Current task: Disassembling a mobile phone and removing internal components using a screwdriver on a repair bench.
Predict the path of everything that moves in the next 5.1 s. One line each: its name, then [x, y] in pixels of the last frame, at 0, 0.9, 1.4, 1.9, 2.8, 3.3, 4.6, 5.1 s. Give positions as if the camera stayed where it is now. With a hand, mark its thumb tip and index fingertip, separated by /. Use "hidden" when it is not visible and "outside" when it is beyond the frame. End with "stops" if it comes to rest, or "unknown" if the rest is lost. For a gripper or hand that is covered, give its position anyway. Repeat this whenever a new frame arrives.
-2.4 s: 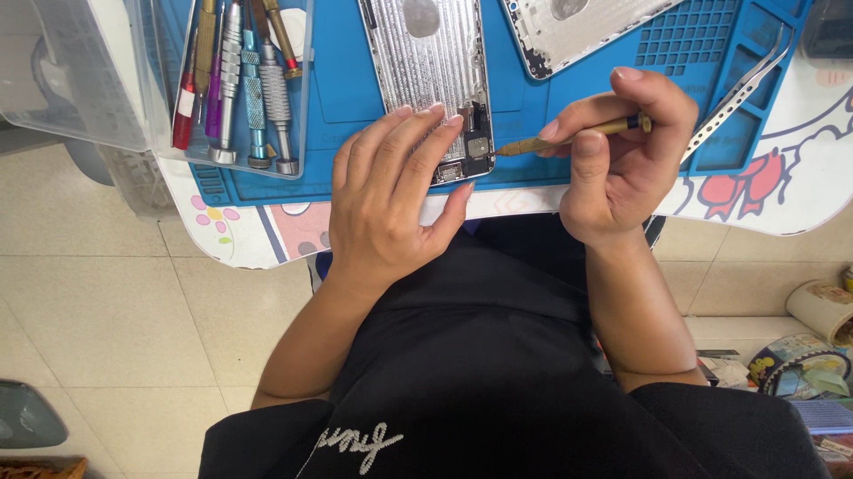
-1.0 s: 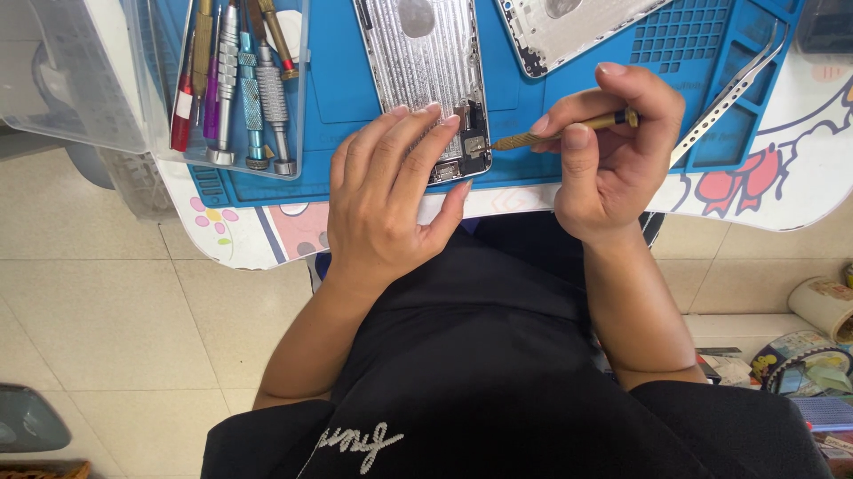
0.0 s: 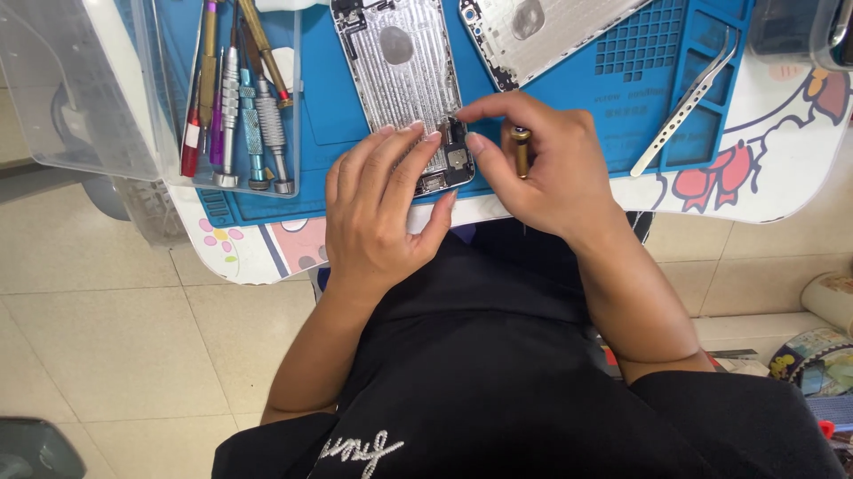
gold precision screwdriver: [521, 157] [524, 161] [542, 172] [546, 185] [543, 184] [537, 185] outside outside
black and silver loudspeaker module: [457, 160] [458, 157] [463, 166] [469, 182] [464, 190] [456, 183] outside outside
left hand: [448, 191]/[433, 136] [450, 193]/[431, 136] [450, 192]/[429, 136] [453, 198]/[444, 171] [450, 204]/[441, 199] [433, 201]/[422, 196] [435, 196]/[425, 166] [435, 206]/[421, 174]
right hand: [473, 141]/[467, 115] [472, 136]/[477, 128] [493, 149]/[497, 145] [498, 170]/[502, 169] [493, 167]/[498, 161] [486, 169]/[490, 150] outside outside

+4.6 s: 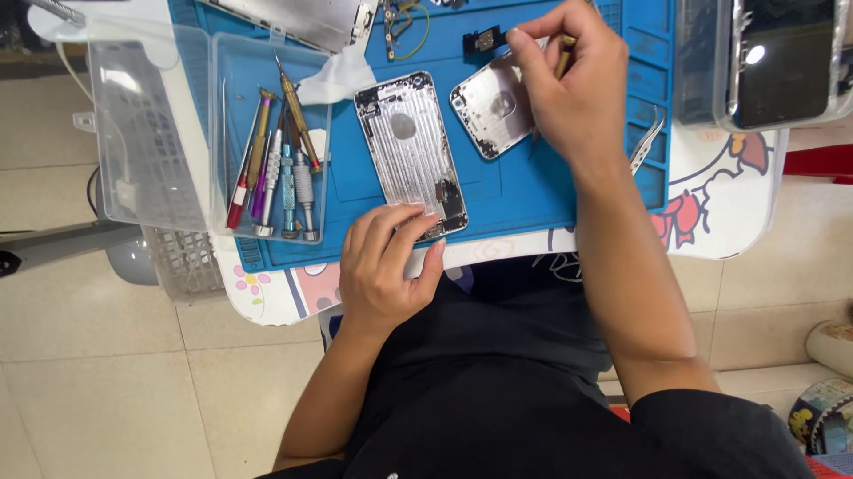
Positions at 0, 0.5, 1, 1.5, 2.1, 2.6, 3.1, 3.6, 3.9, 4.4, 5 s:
gold precision screwdriver: [558, 69] [548, 66] hidden hidden hidden hidden hidden hidden hidden [487, 249] [496, 263]
small metal vibration motor: [443, 190] [443, 190] hidden hidden [428, 177] [420, 188] [416, 186] [416, 190] [423, 202] [432, 247] [432, 248]
left hand: [440, 241]/[431, 218] [440, 249]/[428, 224] [441, 244]/[408, 203] [442, 244]/[411, 203] [443, 243]/[415, 203] [445, 243]/[415, 202] [443, 239]/[416, 201] [441, 237]/[413, 198] [431, 226]/[412, 199] [435, 250]/[419, 242] [438, 251]/[421, 241]
right hand: [516, 36]/[527, 43] [506, 47]/[519, 29] [442, 213]/[446, 187] [437, 203]/[450, 187] [432, 193]/[437, 162] [418, 194]/[431, 179] [424, 194]/[420, 177] [427, 199]/[428, 190] [433, 202]/[438, 190] [443, 259]/[431, 237] [444, 266]/[437, 236]

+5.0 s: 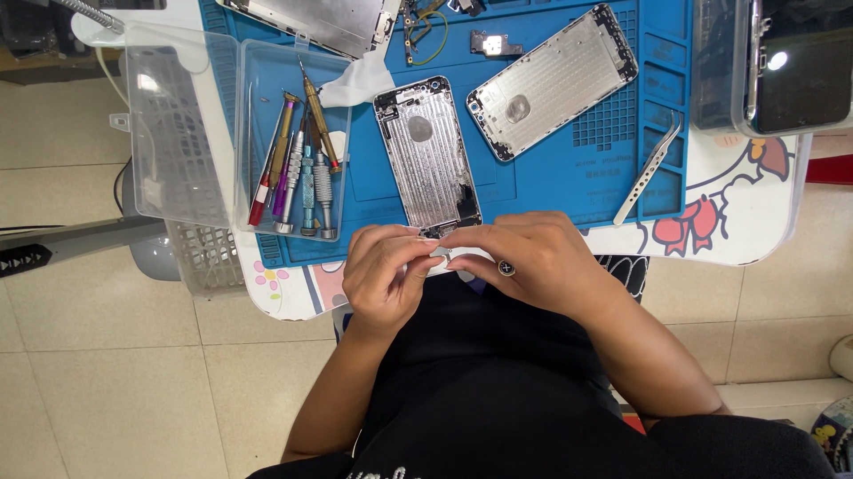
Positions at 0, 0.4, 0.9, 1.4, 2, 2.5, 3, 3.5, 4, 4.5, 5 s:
gold precision screwdriver: [505, 269] [591, 135] [564, 39] [569, 34] [554, 69] [528, 102] [520, 121] [542, 190] [574, 216] [659, 248] [511, 255]
small metal vibration motor: [441, 251] [529, 100] [524, 26] [519, 20] [531, 25] [531, 25] [531, 25] [531, 25] [531, 25] hidden hidden
bare pale metal phone housing: [552, 82] [552, 82] [552, 82] [552, 82] [552, 82] [552, 82] [553, 72] [575, 108] [582, 121] stops
left hand: [447, 255]/[430, 245] [445, 256]/[417, 226] [442, 245]/[426, 221] [443, 241]/[430, 218] [445, 239]/[433, 218] [444, 238]/[433, 215] [444, 238]/[433, 215] [442, 234]/[432, 211] [447, 229]/[430, 204] [429, 269]/[428, 208] [463, 262]/[457, 255]
right hand: [453, 270]/[446, 240] [534, 120]/[547, 92] [526, 41]/[538, 21] [519, 33]/[534, 6] [511, 62]/[515, 54] [491, 96]/[494, 63] [486, 113]/[494, 73] [502, 182]/[509, 150] [531, 209]/[553, 187] [616, 222]/[611, 224] [533, 246]/[506, 246]

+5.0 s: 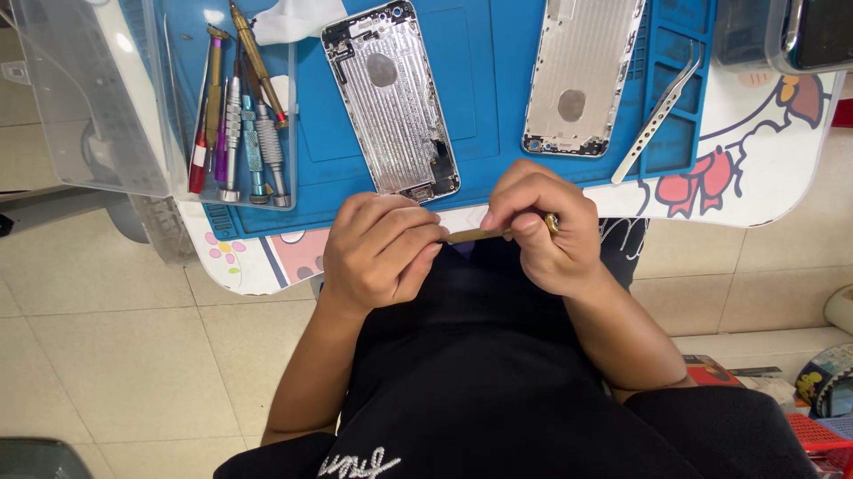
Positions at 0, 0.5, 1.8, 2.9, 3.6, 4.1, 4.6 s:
gold precision screwdriver: [496, 232] [461, 211] [468, 190] [448, 230] [440, 202] [415, 199] [417, 197]
left hand: [442, 239]/[437, 230] [438, 225]/[430, 215] [445, 212]/[417, 177] [428, 218]/[411, 179] [434, 215]/[408, 176] stops
right hand: [518, 226]/[490, 221] [449, 230]/[438, 209] [442, 189]/[446, 185] [420, 233]/[410, 199] [425, 210]/[449, 201] [428, 223]/[406, 207] [438, 220]/[422, 206]

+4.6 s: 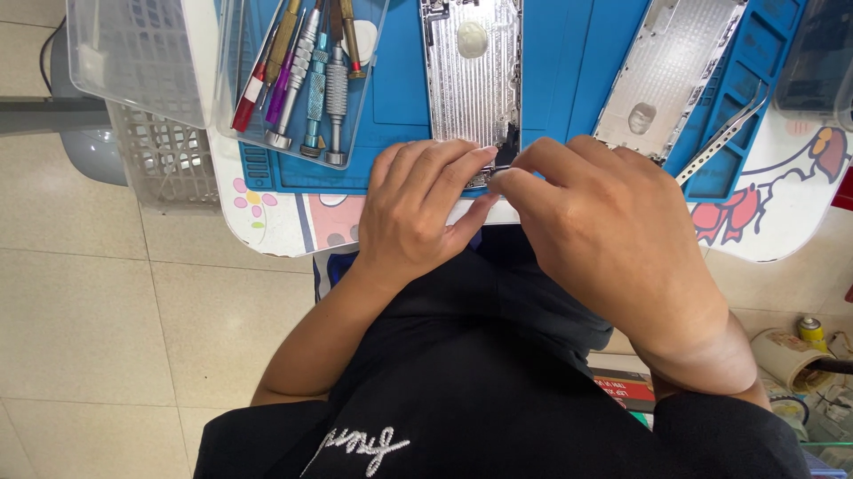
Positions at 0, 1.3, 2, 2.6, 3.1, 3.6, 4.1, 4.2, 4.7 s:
gold precision screwdriver: [504, 170] hidden [597, 172] [570, 187] [556, 180] [558, 183] [542, 192] [545, 191] [517, 186]
right hand: [521, 198]/[509, 180] [538, 190]/[508, 171] [596, 166]/[600, 170] [586, 195]/[570, 176] [562, 181]/[548, 172] [562, 184]/[548, 174] [519, 194]/[524, 178] [524, 195]/[529, 181] [505, 199]/[499, 162]

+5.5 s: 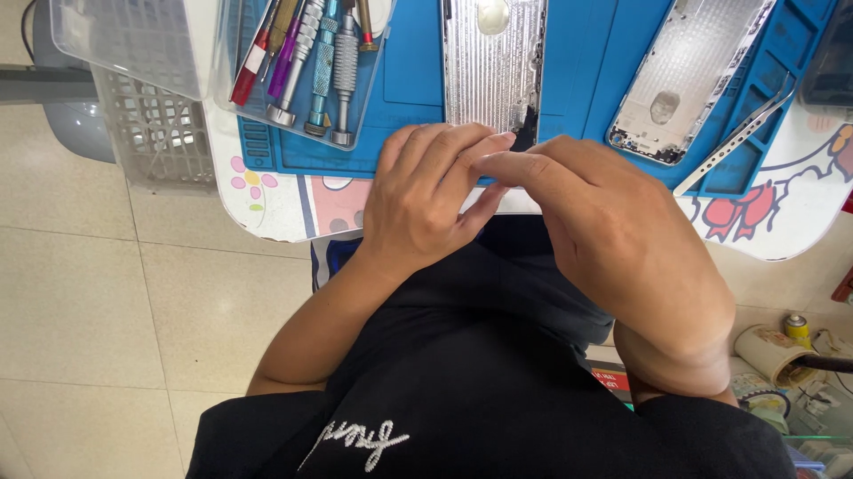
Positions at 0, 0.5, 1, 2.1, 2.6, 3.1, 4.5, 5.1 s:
gold precision screwdriver: [573, 175] [595, 176] [600, 175] [641, 160] [659, 152] [653, 147] [594, 177] [552, 172]
left hand: [504, 178]/[505, 130] [507, 178]/[502, 133] [504, 168]/[501, 151] [509, 165]/[500, 157] [623, 50]/[623, 35] outside [498, 211]/[493, 145] [489, 194]/[477, 140]
right hand: [532, 194]/[489, 157] [573, 185]/[551, 131] [582, 185]/[578, 133] [624, 159]/[678, 155] [656, 148]/[700, 147] [654, 141]/[700, 144] [605, 179]/[594, 165] [549, 175]/[548, 155]

